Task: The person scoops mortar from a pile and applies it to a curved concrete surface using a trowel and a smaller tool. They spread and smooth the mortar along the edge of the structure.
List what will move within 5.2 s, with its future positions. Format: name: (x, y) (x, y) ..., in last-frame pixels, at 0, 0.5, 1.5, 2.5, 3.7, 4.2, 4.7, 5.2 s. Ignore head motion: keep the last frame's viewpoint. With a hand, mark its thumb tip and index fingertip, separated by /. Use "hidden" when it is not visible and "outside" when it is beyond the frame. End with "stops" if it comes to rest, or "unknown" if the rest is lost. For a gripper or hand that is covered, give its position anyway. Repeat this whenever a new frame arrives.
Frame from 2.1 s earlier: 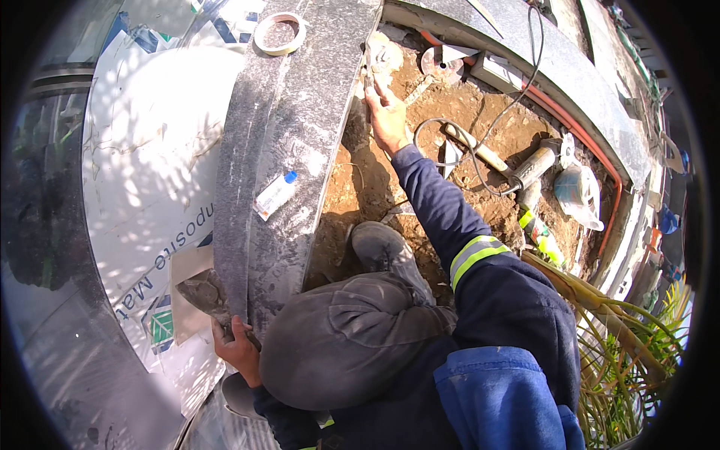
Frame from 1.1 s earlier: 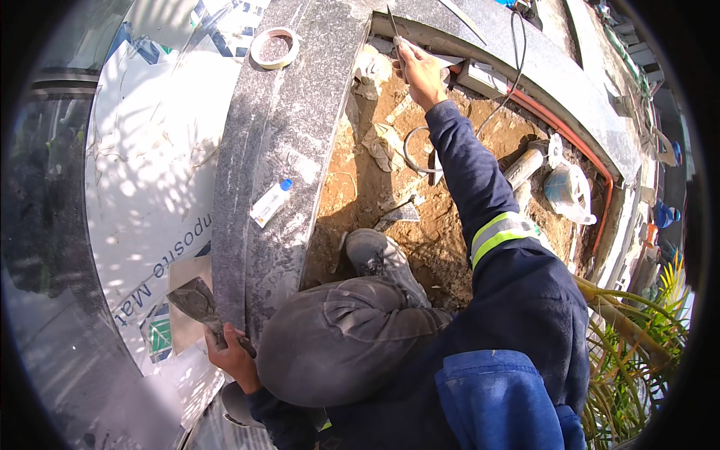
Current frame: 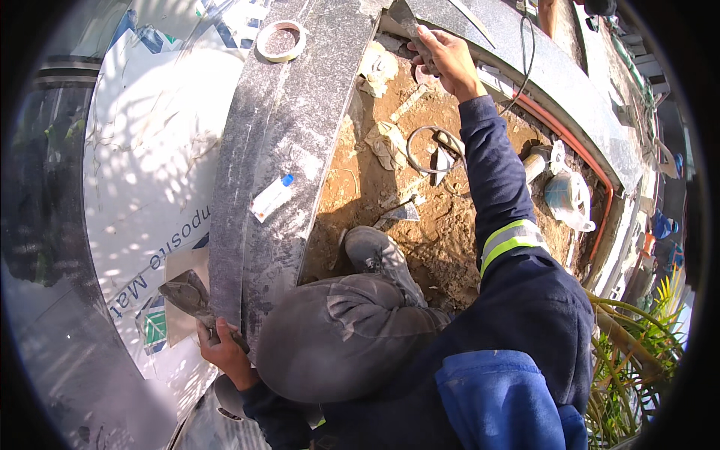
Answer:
narrow putty knife: (415, 32) (372, 88) (377, 44) (390, 20) (391, 67) (378, 68) (379, 72) (380, 93)
right hand: (419, 30)/(413, 35) (369, 94)/(367, 98) (373, 49)/(365, 55) (393, 29)/(389, 33) (394, 82)/(395, 71) (376, 86)/(378, 76) (373, 87)/(378, 69) (376, 114)/(378, 103)

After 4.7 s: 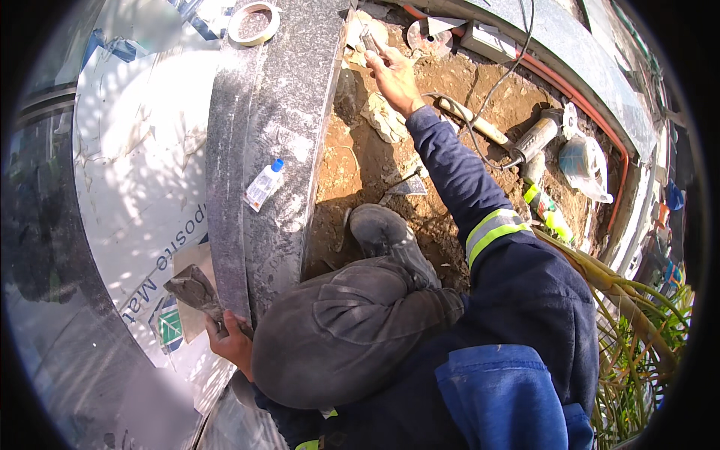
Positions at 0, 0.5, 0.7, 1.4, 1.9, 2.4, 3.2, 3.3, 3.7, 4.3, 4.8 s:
narrow putty knife: (368, 40) (372, 63) (356, 47) (399, 18) (371, 26) (367, 81) outside (368, 5) (347, 43) (382, 21) (360, 47)
right hand: (364, 57)/(368, 38) (370, 85)/(372, 73) (352, 68)/(361, 44) (401, 30)/(399, 21) (374, 44)/(376, 36) (377, 98)/(372, 81) outside (374, 7)/outside (355, 45)/(360, 35) (397, 31)/(394, 13) (373, 65)/(366, 49)

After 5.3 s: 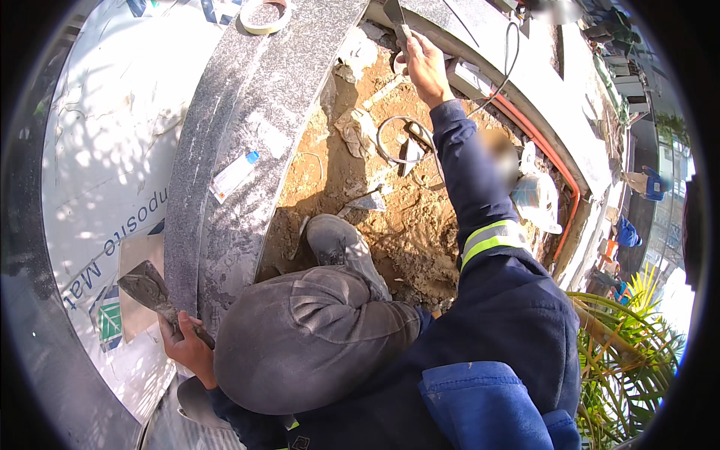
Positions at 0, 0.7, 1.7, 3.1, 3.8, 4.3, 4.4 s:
wide mortar-covered trowel: (161, 301) (155, 299) (155, 299) (150, 301) (154, 292) stops
narrow putty knife: (402, 29) (364, 52) (401, 22) (330, 105) (368, 33) (378, 78) (372, 69)
right hand: (406, 41)/(403, 31) (366, 66)/(364, 60) (403, 30)/(412, 22) (339, 110)/(320, 120) (378, 36)/(362, 40) (388, 84)/(369, 91) (382, 72)/(361, 80)

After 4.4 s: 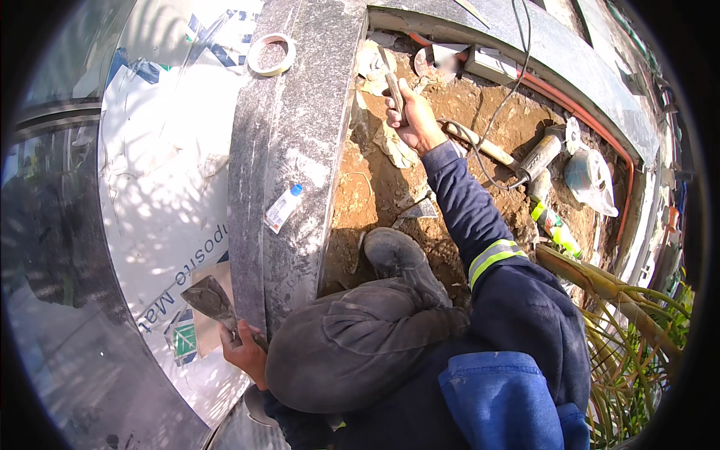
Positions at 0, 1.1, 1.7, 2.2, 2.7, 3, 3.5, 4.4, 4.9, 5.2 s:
wide mortar-covered trowel: (223, 312) (224, 317) (226, 323) (223, 321) (225, 321) (221, 323) (241, 240) (221, 254) (220, 308) (222, 311)
narrow putty knife: (391, 80) (394, 111) (368, 101) (381, 122) (366, 146) (354, 116) (346, 139) (386, 104) (378, 94) (375, 114)
left hand: (239, 320)/(234, 316) (240, 323)/(233, 319) (241, 328)/(232, 323) (238, 328)/(230, 325) (238, 327)/(230, 324) (235, 328)/(234, 328) (248, 269)/(224, 252) (238, 278)/(211, 268) (237, 322)/(220, 315) (239, 323)/(222, 318)
right hand: (402, 81)/(384, 93) (402, 125)/(400, 115) (370, 118)/(371, 109) (377, 137)/(378, 118) (357, 162)/(361, 141) (350, 140)/(360, 119) (373, 154)/(356, 129) (399, 124)/(387, 106) (385, 111)/(381, 95) (380, 129)/(377, 110)

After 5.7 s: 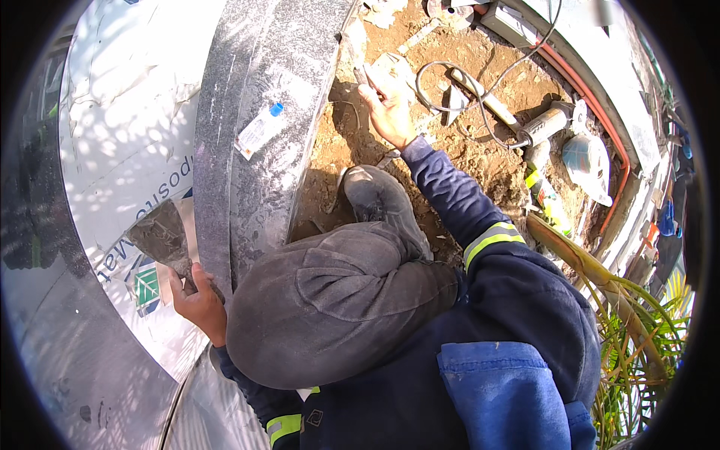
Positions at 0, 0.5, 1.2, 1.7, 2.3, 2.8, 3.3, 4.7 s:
wide mortar-covered trowel: (175, 254) (175, 254) (175, 258) (176, 262) (177, 266) (175, 269) (168, 260) (128, 245)
narrow putty knife: (359, 72) (368, 91) (351, 109) outside (337, 103) (390, 17) (364, 68) (311, 29)
left hand: (195, 267)/(179, 260) (193, 268)/(176, 261) (194, 269)/(180, 263) (195, 273)/(179, 266) (196, 276)/(180, 269) (193, 280)/(179, 274) (188, 271)/(166, 272) (145, 270)/(132, 249)
right hand: (359, 91)/(361, 70) (365, 107)/(368, 86) (354, 127)/(358, 105) (398, 7)/outside (356, 114)/(354, 97) (398, 34)/(396, 18) (375, 87)/(369, 69) (334, 61)/(318, 29)

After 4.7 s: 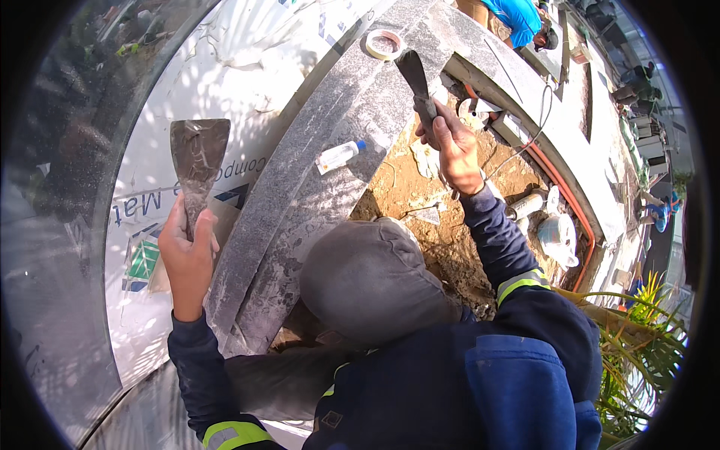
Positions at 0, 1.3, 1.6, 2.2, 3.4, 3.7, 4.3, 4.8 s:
wide mortar-covered trowel: (197, 182) (104, 408) (92, 389) (199, 324) (236, 300) (250, 294) (249, 301) (236, 241)
narrow putty knife: (423, 99) outside (340, 399) (434, 228) (399, 144) (394, 160) (386, 157) (386, 205)
left hand: (206, 213)/(192, 192) (132, 444)/(98, 401) (128, 436)/(104, 400) (222, 356)/(212, 331) (253, 321)/(235, 295) (263, 319)/(246, 292) (266, 323)/(247, 296) (252, 262)/(250, 253)
right hand: (433, 122)/(422, 101) outside (373, 427)/(349, 390) (447, 248)/(437, 228) (396, 156)/(403, 143) (384, 171)/(391, 159) (381, 171)/(390, 157) (379, 220)/(383, 209)

